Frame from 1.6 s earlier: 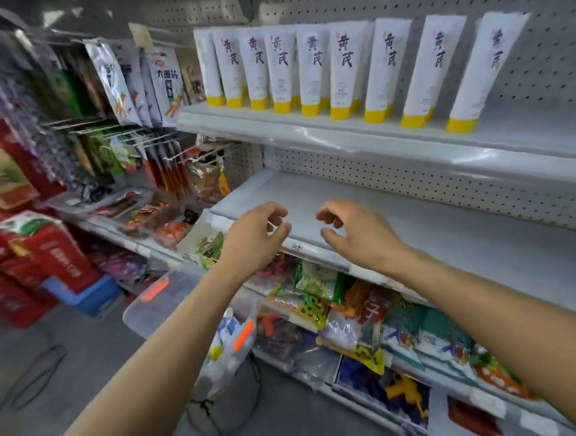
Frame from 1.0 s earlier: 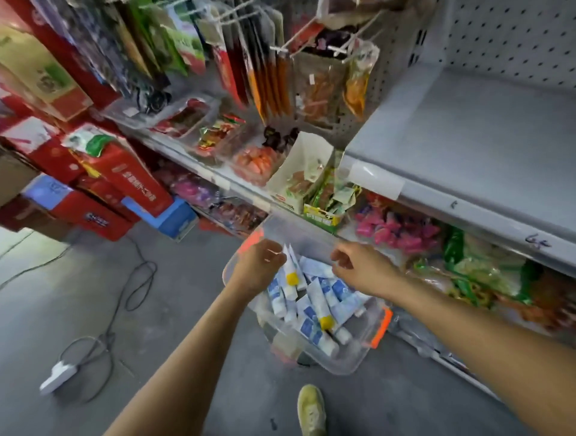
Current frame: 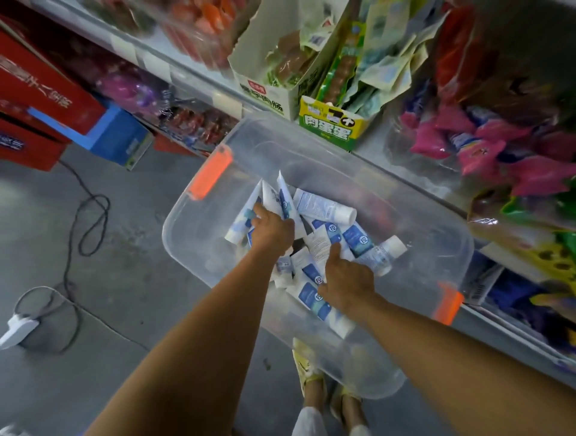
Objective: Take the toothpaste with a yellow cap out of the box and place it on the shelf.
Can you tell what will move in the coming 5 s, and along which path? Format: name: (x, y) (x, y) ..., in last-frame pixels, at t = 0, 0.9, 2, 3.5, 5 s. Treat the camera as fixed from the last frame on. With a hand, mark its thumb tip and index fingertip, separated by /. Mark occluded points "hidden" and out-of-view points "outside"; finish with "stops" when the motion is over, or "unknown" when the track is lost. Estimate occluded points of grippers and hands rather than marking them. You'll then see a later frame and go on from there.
white toothpaste tube with yellow cap: (272, 203) (378, 207) hidden hidden hidden
white toothpaste tube with yellow cap: (320, 249) (482, 236) hidden hidden hidden
left hand: (287, 220)/(258, 206) (426, 258)/(420, 270) unknown
right hand: (321, 277)/(337, 240) (571, 302)/(506, 334) unknown

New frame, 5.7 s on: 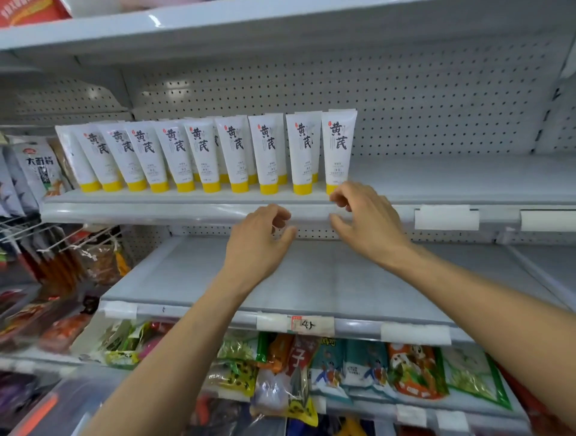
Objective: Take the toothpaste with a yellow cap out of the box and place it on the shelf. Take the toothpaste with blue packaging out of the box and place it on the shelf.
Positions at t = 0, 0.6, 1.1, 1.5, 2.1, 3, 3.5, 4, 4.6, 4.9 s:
blue and white toothpaste tube: hidden hidden (133, 421) (133, 421) (124, 429) (181, 365) (297, 294) (357, 192) (403, 136) (383, 144)
blue and white toothpaste tube: hidden hidden hidden outside outside (147, 382) (246, 305) (288, 221) (305, 169) (320, 161)
left hand: (293, 225)/(289, 216) (139, 342)/(138, 338) (70, 415)/(64, 416) outside outside (161, 383)/(155, 388) (265, 307)/(251, 305) (307, 232)/(287, 219) (323, 186)/(303, 168) (338, 178)/(317, 158)
right hand: (334, 214)/(334, 200) (173, 323)/(173, 316) (110, 399)/(110, 394) (126, 423)/(126, 413) outside/(137, 419) (183, 369)/(183, 383) (310, 299)/(299, 318) (364, 207)/(346, 215) (379, 157)/(378, 158) (371, 168)/(371, 166)

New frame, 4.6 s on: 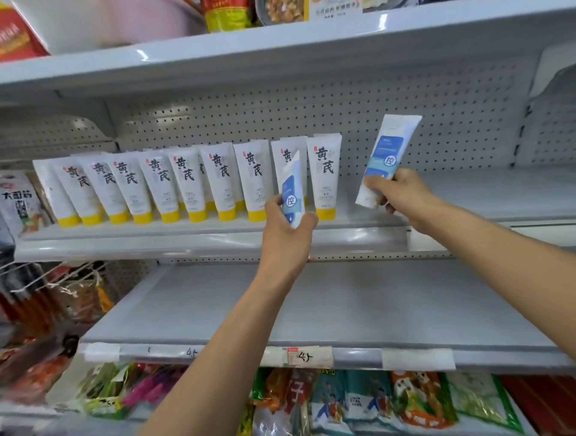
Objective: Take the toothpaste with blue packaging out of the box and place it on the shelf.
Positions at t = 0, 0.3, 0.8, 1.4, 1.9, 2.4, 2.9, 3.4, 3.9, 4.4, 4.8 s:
blue and white toothpaste tube: (388, 159) (367, 168) (361, 162) stops
blue and white toothpaste tube: (292, 195) (307, 186) (308, 181) (317, 171) (351, 169) (369, 168) stops
left hand: (312, 212)/(290, 194) (326, 203)/(304, 183) (328, 194)/(302, 176) (339, 185)/(314, 167) (373, 187)/(349, 174) (349, 195)/(343, 183) (348, 200)/(342, 193) (339, 218)/(333, 206) (160, 355)/(159, 347) outside outside
right hand: (366, 179)/(365, 180) (359, 190)/(359, 187) (353, 184)/(354, 178) (366, 186)/(368, 173) (351, 210)/(359, 193) (361, 190)/(363, 180) (357, 194)/(358, 179) (377, 213)/(374, 198) (203, 333)/(199, 320) outside outside

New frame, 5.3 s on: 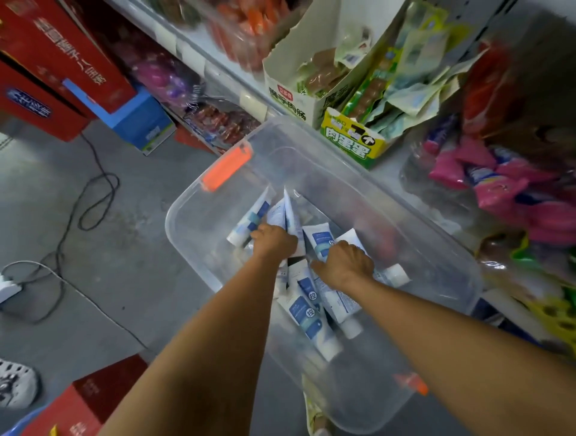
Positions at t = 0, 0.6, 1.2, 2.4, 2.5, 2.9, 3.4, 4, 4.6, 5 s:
blue and white toothpaste tube: (321, 243) outside hidden hidden hidden hidden hidden hidden hidden hidden
blue and white toothpaste tube: (280, 270) outside hidden hidden hidden hidden hidden hidden hidden hidden
left hand: (288, 232)/(258, 226) (458, 378)/(451, 418) unknown
right hand: (311, 258)/(337, 251) outside/(570, 414) unknown

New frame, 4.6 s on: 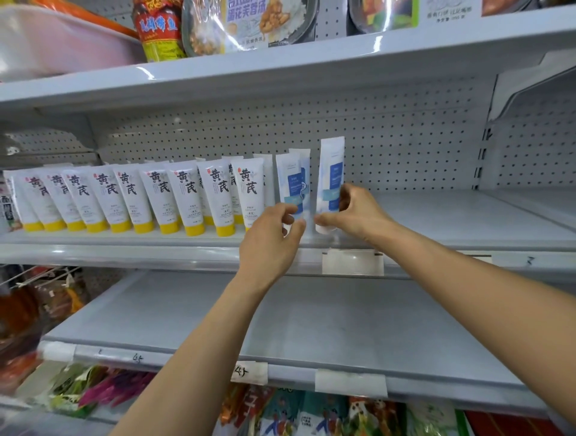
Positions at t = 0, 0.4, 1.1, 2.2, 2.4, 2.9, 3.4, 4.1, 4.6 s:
blue and white toothpaste tube: hidden hidden hidden outside outside outside outside (54, 435) (76, 406)
blue and white toothpaste tube: hidden hidden hidden outside outside outside outside outside (39, 410)
left hand: (302, 217)/(297, 206) (297, 222)/(293, 213) (285, 259)/(281, 244) outside outside outside outside outside (73, 409)/(71, 403)
right hand: (311, 219)/(323, 196) (313, 223)/(326, 201) (326, 249)/(328, 231) outside outside outside outside outside (67, 413)/(75, 423)

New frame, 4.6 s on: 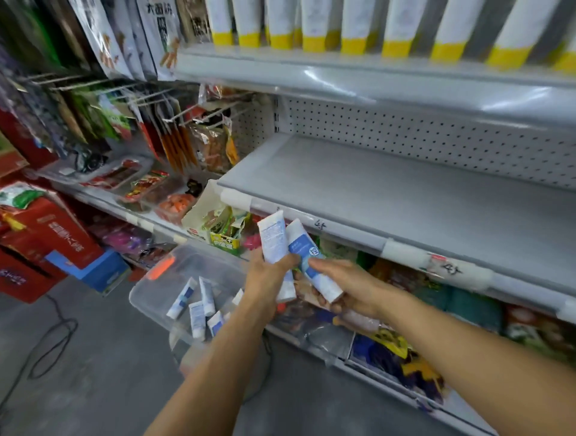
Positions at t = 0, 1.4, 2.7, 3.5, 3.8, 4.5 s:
blue and white toothpaste tube: (312, 260) hidden outside outside hidden hidden
blue and white toothpaste tube: (277, 253) outside outside outside outside outside
left hand: (299, 260)/(287, 252) outside outside outside outside outside
right hand: (304, 263)/(304, 273) outside outside outside outside outside

